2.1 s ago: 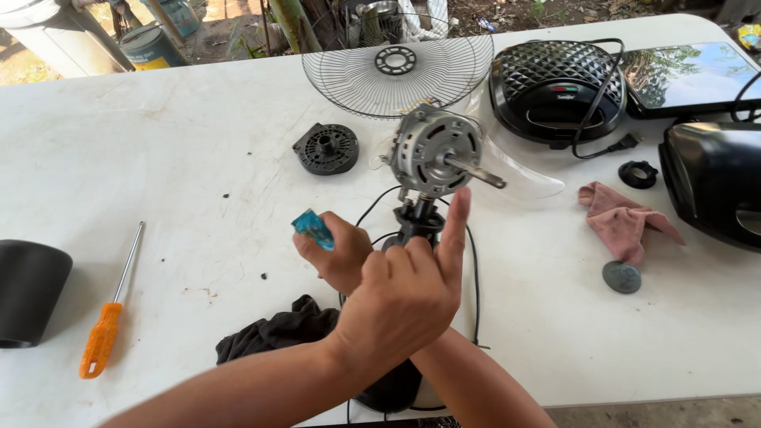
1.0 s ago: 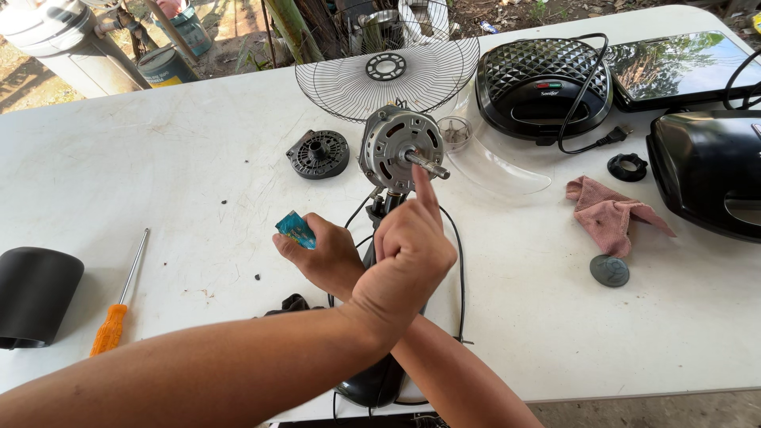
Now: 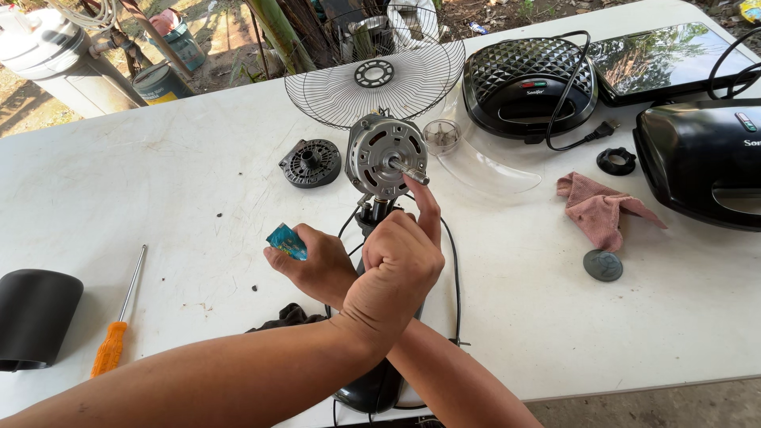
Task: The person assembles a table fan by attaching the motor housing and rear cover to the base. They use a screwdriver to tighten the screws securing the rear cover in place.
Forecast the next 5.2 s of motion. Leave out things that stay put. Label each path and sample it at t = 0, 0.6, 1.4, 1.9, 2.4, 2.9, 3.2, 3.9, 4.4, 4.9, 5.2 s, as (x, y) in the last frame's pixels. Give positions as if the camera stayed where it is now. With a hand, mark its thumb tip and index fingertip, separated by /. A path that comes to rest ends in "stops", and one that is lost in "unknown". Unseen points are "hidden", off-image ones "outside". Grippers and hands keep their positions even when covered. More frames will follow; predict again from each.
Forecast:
blue sachet: (287, 241) (289, 244) hidden hidden hidden (320, 247) (311, 280) (263, 299) (223, 299) stops
dark gray rag: (289, 316) (289, 316) (289, 316) (289, 316) (289, 316) (257, 347) (262, 350) (263, 361) stops
left hand: (388, 217)/(401, 175) (314, 224)/(383, 175) (322, 193)/(382, 175) (321, 189)/(377, 170) (314, 209)/(371, 190) (232, 371)/(228, 339) (245, 371)/(240, 363) (205, 313)/(188, 283) (308, 265)/(300, 262) (314, 252)/(304, 255) (333, 296)/(331, 299)
right hand: (265, 252)/(296, 263) (271, 255)/(300, 263) (287, 247)/(292, 237) (287, 262)/(295, 257) (293, 252)/(298, 236) (279, 263)/(289, 253) (261, 306)/(260, 279) (268, 297)/(263, 269) (293, 261)/(293, 252) (293, 275)/(292, 264) (301, 314)/(301, 292)

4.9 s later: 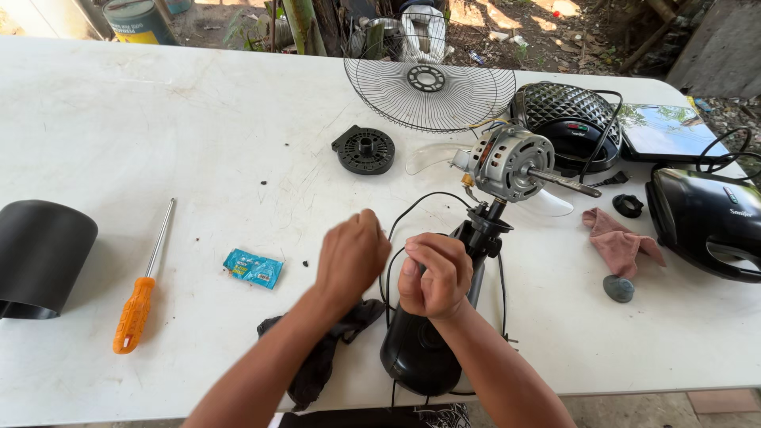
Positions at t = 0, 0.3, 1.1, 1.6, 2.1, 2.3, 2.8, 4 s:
left hand: (381, 236)/(370, 237) (414, 282)/(405, 285) (448, 307)/(442, 297) (486, 306)/(480, 293) (502, 272)/(497, 264) (538, 202)/(527, 201) (543, 193)/(540, 184) (551, 180)/(559, 156)
right hand: (411, 255)/(417, 244) (427, 294)/(432, 272) (556, 215)/(586, 193) (587, 221)/(610, 198) (607, 217)/(621, 199) (611, 192)/(613, 180) (579, 195)/(591, 179) (560, 189)/(568, 171)

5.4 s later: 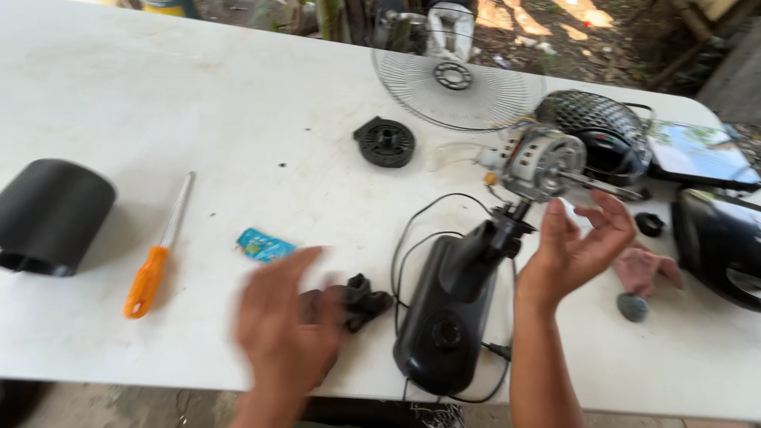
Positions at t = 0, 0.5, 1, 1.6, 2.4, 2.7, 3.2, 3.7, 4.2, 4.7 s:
orange-handled screwdriver: (158, 252) (156, 259) (466, 238) (530, 226) (478, 208) (484, 217) (514, 242) (465, 216) (462, 211) (423, 206)
black fan base with motor: (482, 256) (468, 265) (497, 262) (504, 259) (499, 261) (502, 262) (505, 274) (493, 265) (489, 264) (483, 256)
left hand: (330, 279)/(316, 257) (174, 296)/(128, 290) (442, 276)/(434, 256) (512, 260)/(498, 228) (478, 256)/(465, 224) (492, 262)/(475, 229) (506, 276)/(488, 242) (479, 259)/(463, 231) (481, 259)/(463, 227) (434, 258)/(417, 223)
right hand: (554, 204)/(602, 202) (559, 185)/(617, 185) (564, 183)/(628, 174) (564, 181)/(620, 174) (561, 181)/(614, 176) (562, 181)/(611, 177) (564, 182)/(605, 178) (566, 182)/(605, 179) (563, 182)/(603, 179) (563, 187)/(616, 176)

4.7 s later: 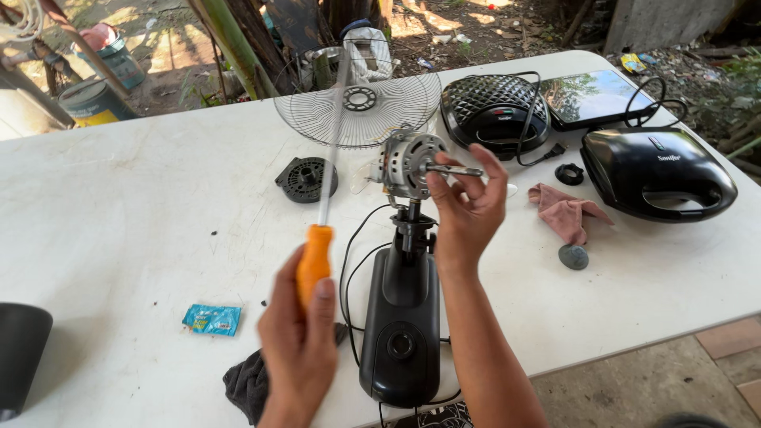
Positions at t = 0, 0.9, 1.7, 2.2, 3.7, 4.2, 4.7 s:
dark gray rag: (247, 383) (252, 384) (250, 367) (287, 343) (328, 361) (319, 362) (319, 362)
orange-handled screwdriver: (320, 231) (96, 371) (114, 358) stops
left hand: (324, 279)/(308, 251) (97, 408)/(50, 404) (189, 332)/(202, 332) (194, 344)/(182, 338) (308, 331)/(288, 350) (328, 295)/(313, 296) (319, 273)/(304, 266)
right hand: (429, 175)/(470, 150) (271, 369)/(249, 344) (216, 381)/(223, 326) (271, 274)/(263, 290) (476, 206)/(462, 205) (454, 203)/(436, 197) (401, 252)/(435, 210)

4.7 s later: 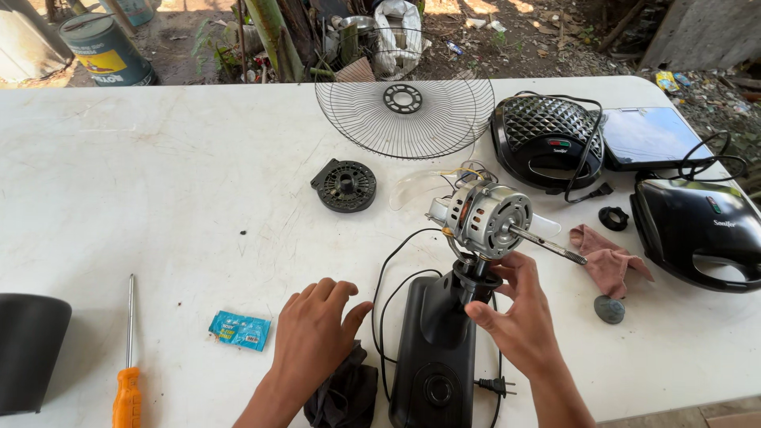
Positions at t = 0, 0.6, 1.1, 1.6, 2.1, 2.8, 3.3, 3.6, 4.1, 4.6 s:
black plastic motor cover: (29, 351) (29, 351) (29, 351) (29, 351) outside (277, 222) (357, 233) (372, 222) (413, 196) (440, 192)
left hand: (368, 308)/(351, 297) (355, 299)/(345, 292) (353, 300)/(342, 295) (310, 287)/(290, 269) (49, 365)/outside (184, 244)/(244, 225) (292, 225)/(326, 220) (319, 204)/(324, 225) (372, 177)/(372, 203) (419, 164)/(412, 193)
right hand: (470, 307)/(498, 254) (531, 235)/(527, 226) (516, 237)/(514, 233) (512, 236)/(512, 229) (514, 240)/(513, 229) (524, 246)/(524, 230) (492, 254)/(481, 231) (454, 246)/(448, 218) (438, 237)/(438, 217) (467, 234)/(469, 216)

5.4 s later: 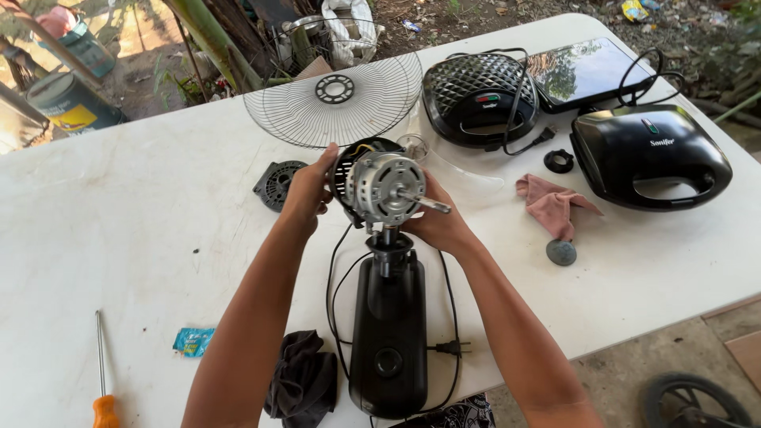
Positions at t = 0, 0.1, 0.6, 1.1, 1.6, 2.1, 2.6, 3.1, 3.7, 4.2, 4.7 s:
black plastic motor cover: (357, 176) (363, 175) (374, 181) (374, 175) (378, 177) (389, 190) (392, 193) (391, 191) (389, 197) (419, 184) (435, 186)
left hand: (332, 146)/(341, 177) (332, 145)/(339, 175) (332, 141)/(336, 175) (331, 142)/(331, 176) (329, 137)/(337, 165) (327, 142)/(342, 171) (327, 163)/(337, 158) (389, 280)/(338, 237) (429, 383)/(366, 298) (358, 307)/(358, 261) (348, 290)/(361, 251)
right hand: (391, 227)/(404, 167) (388, 227)/(406, 155) (399, 229)/(413, 152) (400, 231)/(420, 152) (397, 230)/(448, 145) (427, 226)/(420, 155) (439, 228)/(408, 177) (467, 209)/(412, 198) (452, 214)/(408, 191) (451, 228)/(423, 187) (461, 178)/(425, 172)

